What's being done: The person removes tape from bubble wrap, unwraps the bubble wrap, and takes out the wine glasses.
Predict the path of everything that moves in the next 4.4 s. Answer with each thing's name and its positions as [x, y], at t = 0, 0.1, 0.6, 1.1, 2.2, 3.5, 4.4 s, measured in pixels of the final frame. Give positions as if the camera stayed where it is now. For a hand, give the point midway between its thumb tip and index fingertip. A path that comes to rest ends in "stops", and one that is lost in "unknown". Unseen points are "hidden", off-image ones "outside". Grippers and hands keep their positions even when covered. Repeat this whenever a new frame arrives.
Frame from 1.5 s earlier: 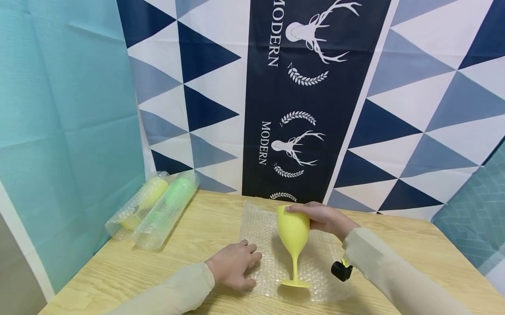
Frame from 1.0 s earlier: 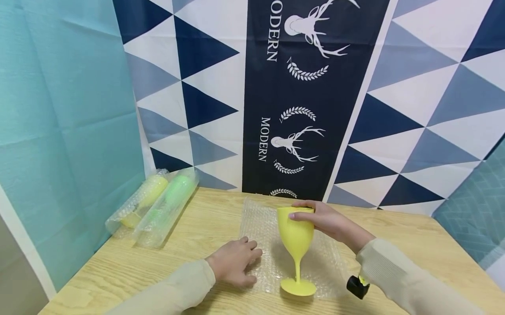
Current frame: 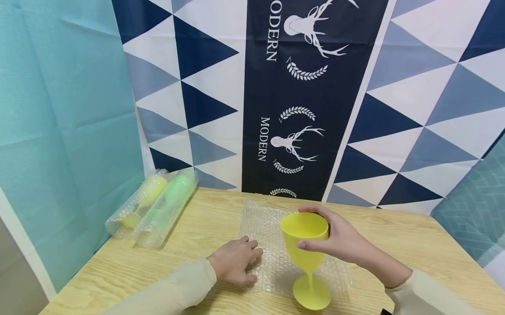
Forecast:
yellow plastic wine glass: [307, 255] [309, 256] [327, 254] [349, 242] [380, 211] [385, 203] [386, 204]
right hand: [308, 226] [310, 226] [328, 224] [352, 213] [389, 187] [399, 181] [400, 184]

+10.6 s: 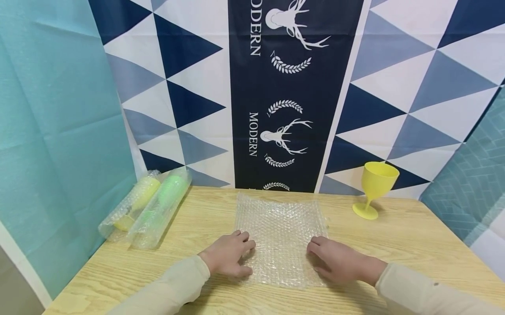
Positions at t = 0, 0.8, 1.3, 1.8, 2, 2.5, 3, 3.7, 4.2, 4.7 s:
green wine glass in bubble wrap: [160, 208] [160, 208] [160, 208] [160, 208] [160, 208] [160, 208] [165, 209] [170, 209] [172, 211] [175, 212]
left hand: [260, 261] [260, 260] [259, 256] [226, 229] [203, 215] [162, 206] [164, 209] [173, 210] [179, 203] [183, 201]

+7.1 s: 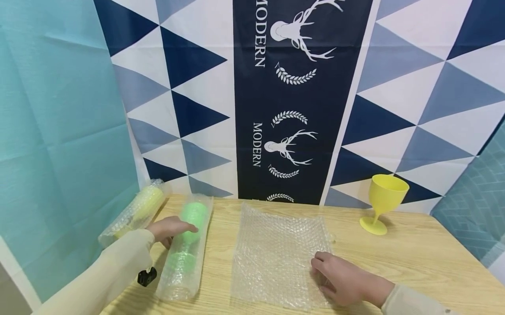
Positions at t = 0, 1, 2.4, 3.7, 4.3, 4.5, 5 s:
green wine glass in bubble wrap: [188, 246] [192, 249] [229, 230] [283, 249] stops
left hand: [197, 227] [198, 236] [237, 217] [286, 236] stops

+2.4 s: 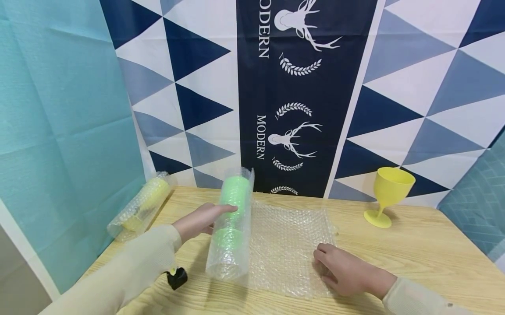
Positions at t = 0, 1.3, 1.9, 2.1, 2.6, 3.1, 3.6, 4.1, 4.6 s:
green wine glass in bubble wrap: [232, 222] [286, 241] [288, 241] stops
left hand: [240, 210] [289, 229] [292, 229] [293, 230] [292, 230] [294, 230] [293, 231] [293, 232] [295, 235]

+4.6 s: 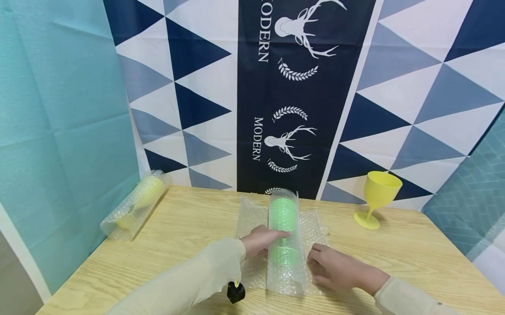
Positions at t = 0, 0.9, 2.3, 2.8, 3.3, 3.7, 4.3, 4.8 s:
right hand: [318, 273] [318, 270] [292, 209] [288, 206] [292, 204] [295, 203] stops

